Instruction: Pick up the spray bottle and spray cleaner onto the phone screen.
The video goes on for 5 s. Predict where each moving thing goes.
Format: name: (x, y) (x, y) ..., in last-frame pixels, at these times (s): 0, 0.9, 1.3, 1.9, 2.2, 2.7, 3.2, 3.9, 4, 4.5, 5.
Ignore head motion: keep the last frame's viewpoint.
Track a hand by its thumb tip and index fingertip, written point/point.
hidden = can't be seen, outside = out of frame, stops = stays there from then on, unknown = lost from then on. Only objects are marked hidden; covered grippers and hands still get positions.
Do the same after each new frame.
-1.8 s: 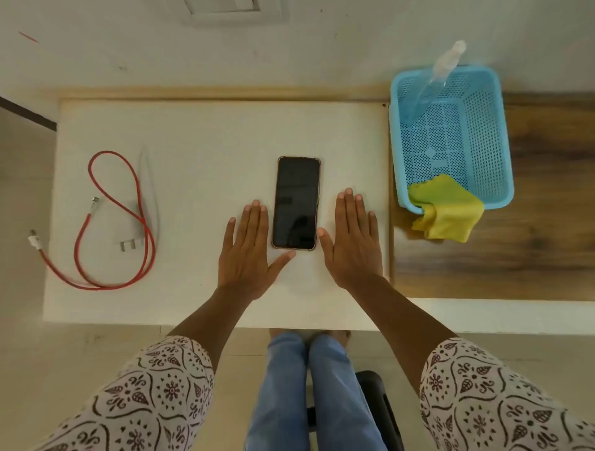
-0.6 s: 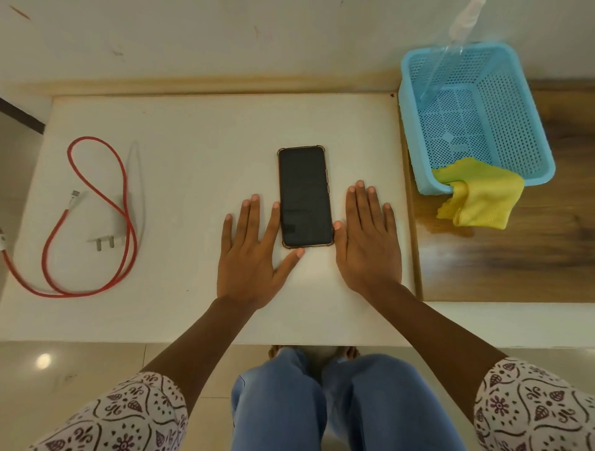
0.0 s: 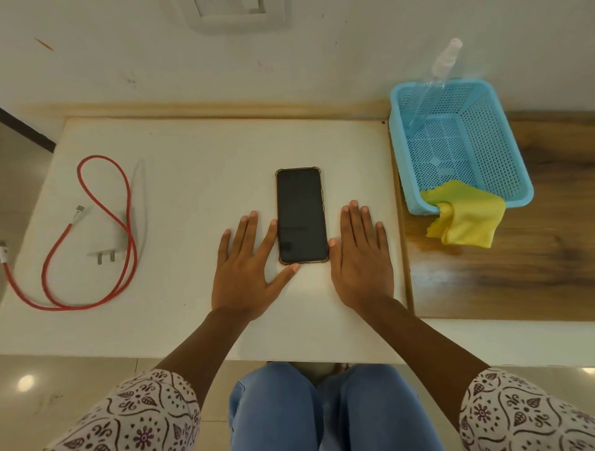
clear spray bottle: (430, 90) (430, 90) (434, 94) (358, 130) hidden hidden hidden hidden hidden (351, 237) (356, 199)
right hand: (335, 238)/(349, 206) (448, 72)/(495, 18) (432, 81)/(465, 39) (348, 110)/(349, 52) (333, 177)/(307, 136) (333, 182)/(305, 154) (345, 160)/(304, 139) (353, 143)/(313, 125) (342, 153)/(303, 134) (330, 234)/(299, 221) (351, 194)/(309, 174)

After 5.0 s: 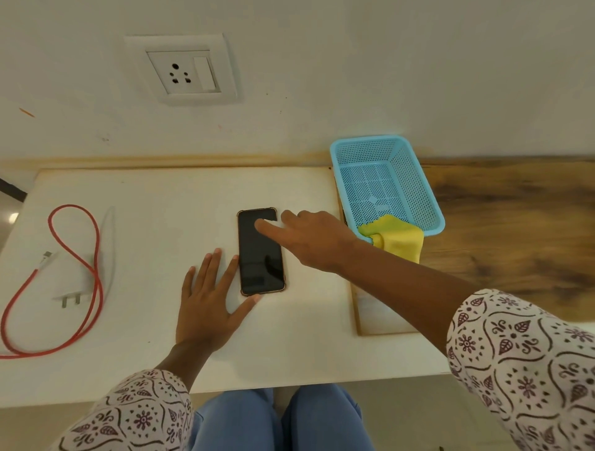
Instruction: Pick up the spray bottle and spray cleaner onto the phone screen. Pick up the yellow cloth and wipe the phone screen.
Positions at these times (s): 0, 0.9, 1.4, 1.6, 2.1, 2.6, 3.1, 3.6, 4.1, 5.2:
clear spray bottle: (305, 234) (299, 246) (324, 188) (335, 162) (365, 93) (361, 142) (357, 147) stops
yellow cloth: (395, 238) (395, 238) (395, 238) (395, 238) (395, 238) (395, 238) (395, 238) (395, 238) (397, 245) (294, 158)
right hand: (299, 230)/(262, 215) (280, 253)/(253, 234) (284, 199)/(256, 185) (288, 209)/(259, 192) (359, 94)/(377, 41) (346, 142)/(367, 106) (344, 138)/(371, 95) (420, 228)/(438, 231) (412, 236)/(412, 251) (290, 169)/(287, 157)

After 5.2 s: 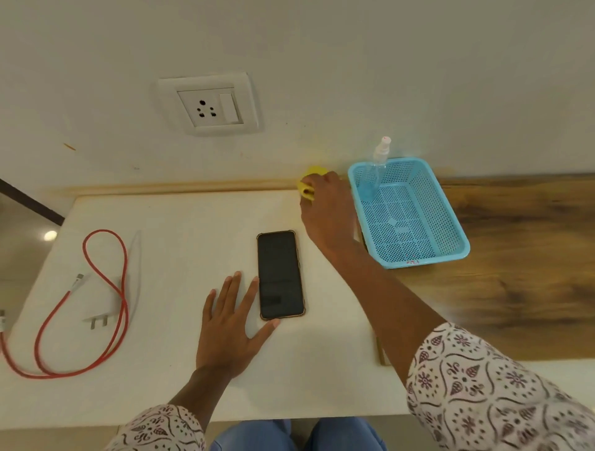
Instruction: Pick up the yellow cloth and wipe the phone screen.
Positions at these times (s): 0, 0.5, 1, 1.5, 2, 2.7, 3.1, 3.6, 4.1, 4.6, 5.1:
yellow cloth: (313, 184) (299, 218) (272, 234) (299, 226) (272, 251) (287, 260) (281, 283) (287, 292) (309, 294) (298, 270) (295, 212)
right hand: (309, 194)/(306, 182) (285, 244)/(282, 227) (264, 263)/(253, 239) (286, 257)/(278, 226) (281, 293)/(265, 269) (284, 321)/(273, 288) (263, 357)/(258, 323) (267, 362)/(263, 329) (283, 373)/(280, 335) (304, 318)/(294, 292) (290, 232)/(284, 211)

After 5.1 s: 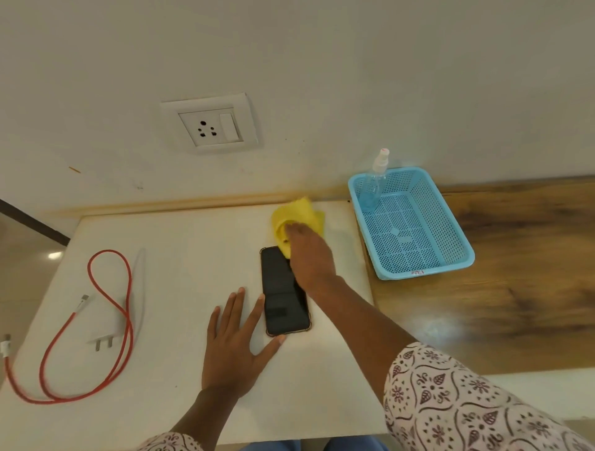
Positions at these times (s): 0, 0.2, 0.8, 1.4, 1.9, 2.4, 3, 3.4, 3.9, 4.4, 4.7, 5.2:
yellow cloth: (297, 226) (287, 235) (302, 246) (319, 253) (340, 212) (295, 239) (289, 255) (282, 278) (297, 295) (301, 318) (289, 297) (292, 235)
right hand: (293, 246)/(287, 225) (278, 263)/(269, 237) (299, 280)/(292, 249) (325, 270)/(312, 251) (347, 202)/(347, 175) (287, 269)/(277, 243) (294, 289)/(277, 256) (289, 314)/(270, 281) (285, 384)/(275, 342) (274, 433)/(273, 381) (303, 320)/(281, 277) (278, 263)/(274, 230)

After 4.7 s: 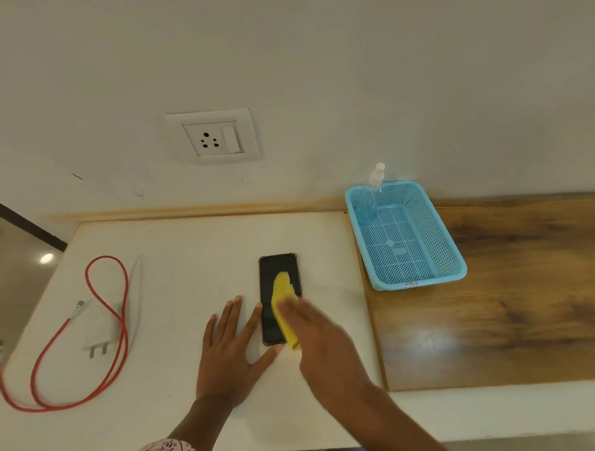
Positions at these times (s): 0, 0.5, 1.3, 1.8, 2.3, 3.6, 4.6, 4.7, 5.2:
yellow cloth: (285, 307) (289, 245) (295, 267) (276, 299) (300, 312) (291, 245) (278, 296) (277, 306) (326, 305)
left hand: (274, 344)/(256, 307) (276, 347)/(256, 307) (276, 344)/(257, 309) (272, 342)/(257, 319) (277, 343)/(257, 304) (278, 346)/(259, 308) (264, 350)/(256, 313) (265, 349)/(257, 319) (276, 344)/(256, 307)
right hand: (299, 329)/(278, 286) (275, 273)/(271, 239) (276, 306)/(274, 269) (261, 370)/(252, 333) (282, 390)/(274, 355) (273, 268)/(271, 241) (261, 334)/(254, 297) (257, 371)/(250, 331) (310, 367)/(296, 349)

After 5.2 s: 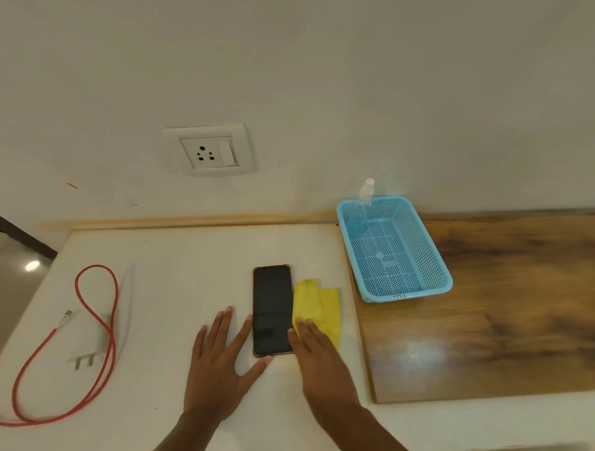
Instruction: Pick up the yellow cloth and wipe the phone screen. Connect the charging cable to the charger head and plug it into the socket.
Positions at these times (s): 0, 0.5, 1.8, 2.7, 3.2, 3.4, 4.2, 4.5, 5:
yellow cloth: (316, 316) (278, 356) (278, 293) (414, 219) (399, 298) (395, 293) (410, 299) stops
white charger head: (86, 340) (86, 340) (86, 340) (86, 340) (86, 340) (86, 340) (82, 345) (81, 346) (70, 319)
left hand: (266, 355)/(247, 317) (256, 348)/(247, 314) (267, 354)/(250, 317) (267, 356)/(250, 319) (268, 354)/(250, 318) (268, 354)/(251, 321) (113, 326)/(40, 326) (105, 341)/(70, 351) (93, 321)/(51, 319)
right hand: (299, 378)/(286, 360) (235, 429)/(230, 380) (261, 340)/(260, 302) (434, 284)/(403, 252) (398, 312)/(389, 280) (397, 314)/(383, 293) (361, 282)/(349, 254) (324, 292)/(308, 271) (259, 307)/(241, 293)

